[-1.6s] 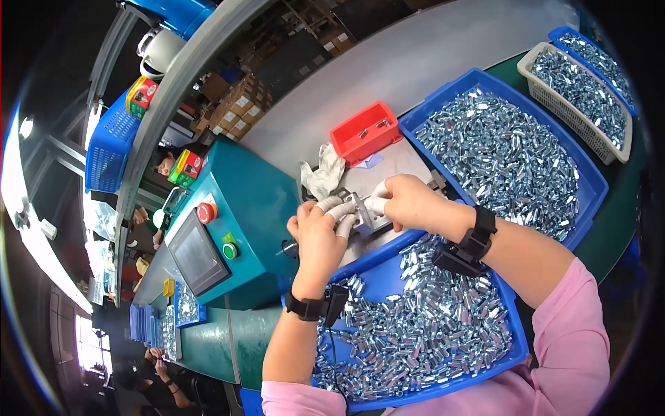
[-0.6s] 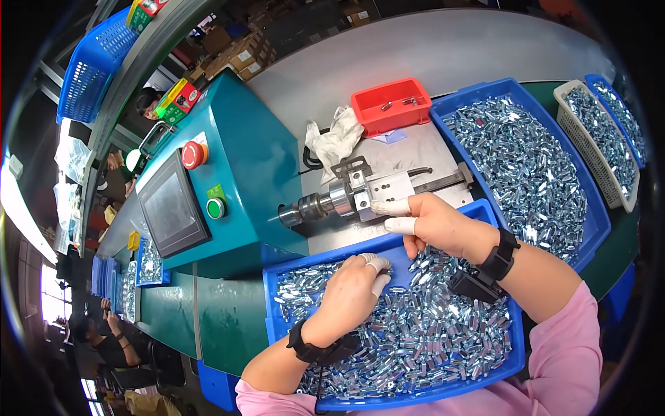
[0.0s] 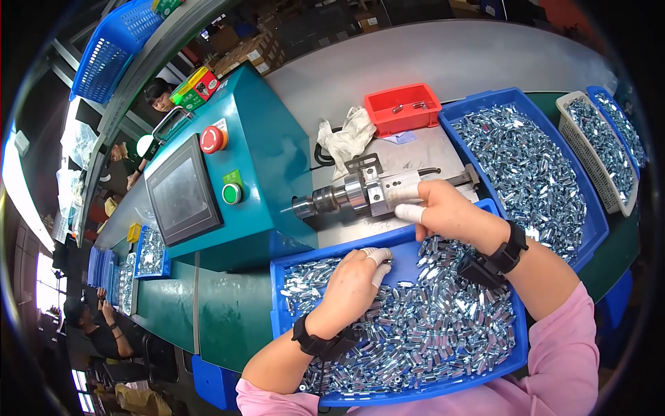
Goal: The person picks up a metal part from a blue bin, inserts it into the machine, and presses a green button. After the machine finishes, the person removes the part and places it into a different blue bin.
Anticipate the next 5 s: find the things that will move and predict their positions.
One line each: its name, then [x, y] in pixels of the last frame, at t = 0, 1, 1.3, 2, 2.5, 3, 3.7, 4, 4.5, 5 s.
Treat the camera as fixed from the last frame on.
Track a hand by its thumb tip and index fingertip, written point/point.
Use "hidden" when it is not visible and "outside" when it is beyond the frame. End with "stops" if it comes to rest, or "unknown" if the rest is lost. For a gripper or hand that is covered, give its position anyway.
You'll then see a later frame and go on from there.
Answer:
sliding steel fixture block: [398, 190] [413, 189] [408, 191] [406, 189] [402, 188] [400, 187] [409, 189] stops
small silver metal part: [386, 263] [389, 229] [387, 179] hidden hidden hidden hidden hidden hidden hidden
small silver metal part: hidden hidden hidden hidden [388, 261] [385, 258] [375, 249] [386, 246] [381, 180] hidden
left hand: [387, 268]/[388, 256] [389, 240]/[390, 224] [381, 185]/[380, 173] [374, 268]/[365, 256] [386, 268]/[388, 256] [381, 263]/[384, 252] [376, 258]/[377, 245] [384, 253]/[387, 239] [377, 187]/[377, 176] [403, 213]/[406, 195]
right hand: [396, 214]/[389, 204] [475, 151]/[495, 154] [406, 164]/[416, 169] [395, 223]/[387, 209] [396, 231]/[380, 209] [397, 219]/[387, 202] [435, 147]/[446, 146] [445, 138]/[467, 144] [408, 163]/[410, 170] [411, 166]/[411, 171]

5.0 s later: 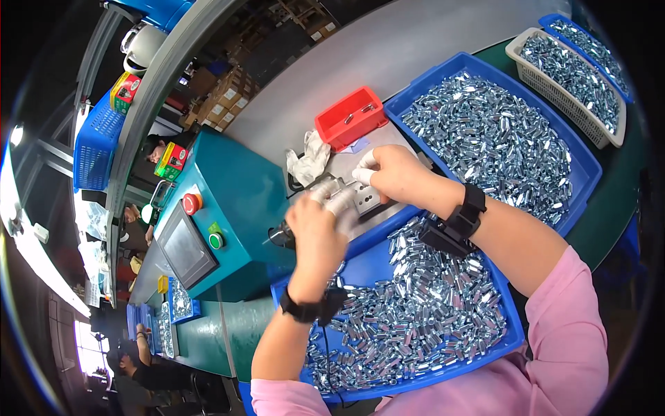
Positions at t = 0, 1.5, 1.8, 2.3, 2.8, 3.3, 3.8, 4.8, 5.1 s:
small silver metal part: hidden [349, 255] [225, 251] [229, 248] [234, 246] [233, 247] [229, 245] [307, 246] [312, 245]
left hand: [361, 221]/[359, 204] [357, 265]/[348, 250] [238, 251]/[228, 243] [234, 247]/[222, 240] [238, 246]/[225, 239] [239, 248]/[226, 240] [234, 248]/[223, 240] [313, 251]/[304, 237] [318, 250]/[308, 236]
right hand: [357, 176]/[363, 179] [356, 234]/[343, 220] [356, 232]/[348, 215] [344, 187]/[366, 183] [339, 185]/[361, 175] [338, 196]/[364, 186] [348, 191]/[371, 201] [357, 247]/[342, 218] [354, 244]/[340, 217]

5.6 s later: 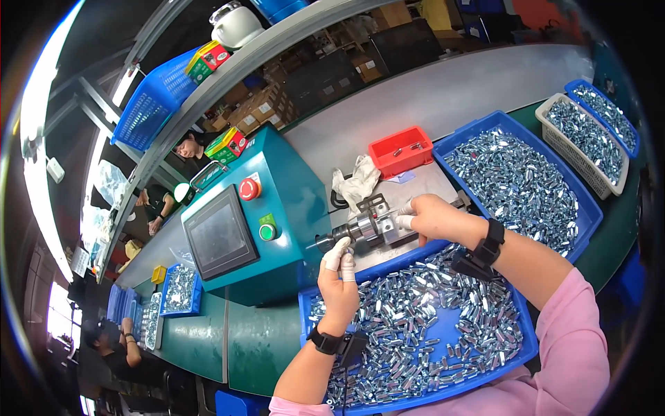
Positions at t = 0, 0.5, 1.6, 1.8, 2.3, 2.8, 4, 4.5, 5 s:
small silver metal part: [348, 250] [360, 251] [385, 226] [387, 215] [386, 211] hidden hidden hidden hidden
small silver metal part: hidden hidden hidden hidden hidden hidden [379, 267] [391, 272] [393, 270]
left hand: [352, 256]/[345, 240] [365, 254]/[360, 247] [381, 231]/[381, 222] [384, 221]/[383, 212] [381, 218]/[379, 210] [390, 292]/[384, 285] [385, 273]/[378, 264] [392, 280]/[386, 269] [392, 275]/[390, 263]
right hand: [398, 221]/[403, 221] [391, 213]/[401, 209] [404, 200]/[414, 207] [408, 197]/[414, 204] [404, 214]/[407, 216] [399, 242]/[392, 241] [402, 223]/[403, 221] [392, 212]/[405, 205] [410, 185]/[427, 195]

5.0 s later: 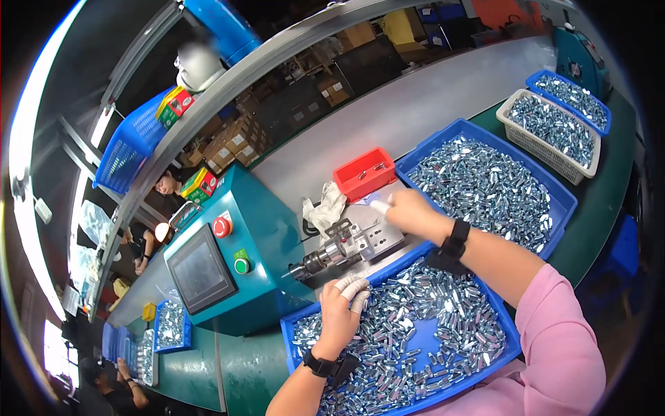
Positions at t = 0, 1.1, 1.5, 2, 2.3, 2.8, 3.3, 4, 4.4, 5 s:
small silver metal part: hidden hidden hidden [379, 296] [372, 291] [381, 291] [357, 252] [356, 237] hidden hidden
left hand: [368, 293]/[364, 282] [377, 309]/[375, 304] [377, 305]/[376, 299] [379, 304]/[376, 293] [376, 298]/[371, 289] [386, 297]/[377, 287] [360, 265]/[357, 249] [353, 246]/[352, 236] [356, 285]/[352, 275] [385, 307]/[378, 303]
right hand: [376, 206]/[395, 212] [366, 258]/[364, 257] [374, 265]/[361, 259] [371, 268]/[357, 255] [368, 257]/[367, 251] [362, 234]/[372, 225] [399, 201]/[418, 202] [418, 225]/[417, 224] [435, 204]/[433, 197] [376, 265]/[372, 259]

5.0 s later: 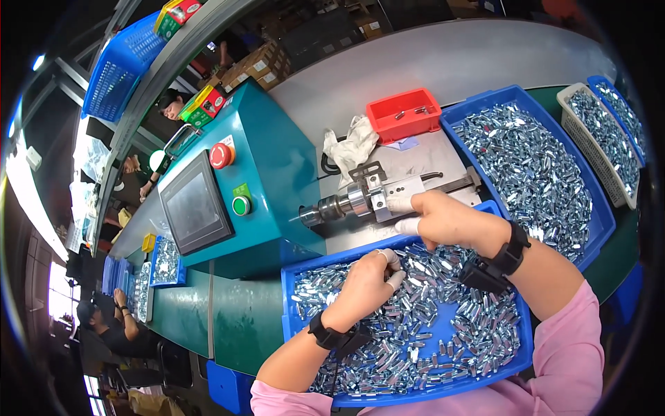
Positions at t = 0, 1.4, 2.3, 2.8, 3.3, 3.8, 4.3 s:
small silver metal part: hidden [403, 263] [387, 205] [385, 186] hidden hidden hidden
left hand: [401, 275]/[394, 268] [405, 268]/[405, 258] [387, 212]/[386, 201] [381, 194]/[379, 184] [401, 271]/[399, 264] stops
right hand: [403, 225]/[398, 216] [383, 188]/[407, 182] [401, 166]/[405, 186] [400, 177]/[406, 193] [393, 221]/[384, 213] [394, 228]/[382, 211] [396, 209]/[391, 202]

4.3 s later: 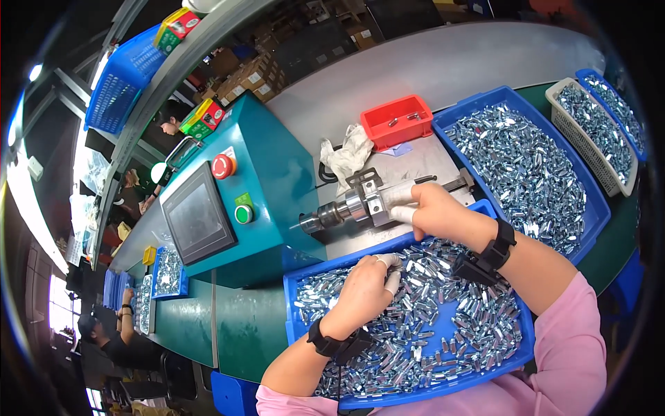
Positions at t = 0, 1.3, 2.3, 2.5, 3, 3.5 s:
small silver metal part: [397, 267] [382, 192] hidden hidden hidden hidden
small silver metal part: hidden hidden hidden hidden [407, 272] [393, 259]
left hand: [396, 276]/[397, 265] [379, 202]/[377, 188] [400, 277]/[400, 263] [399, 276]/[402, 260] [407, 277]/[406, 265] [393, 268]/[392, 255]
right hand: [393, 214]/[387, 207] [397, 181]/[406, 196] [392, 224]/[387, 225] [390, 224]/[386, 225] [389, 226]/[381, 218] [387, 196]/[404, 190]

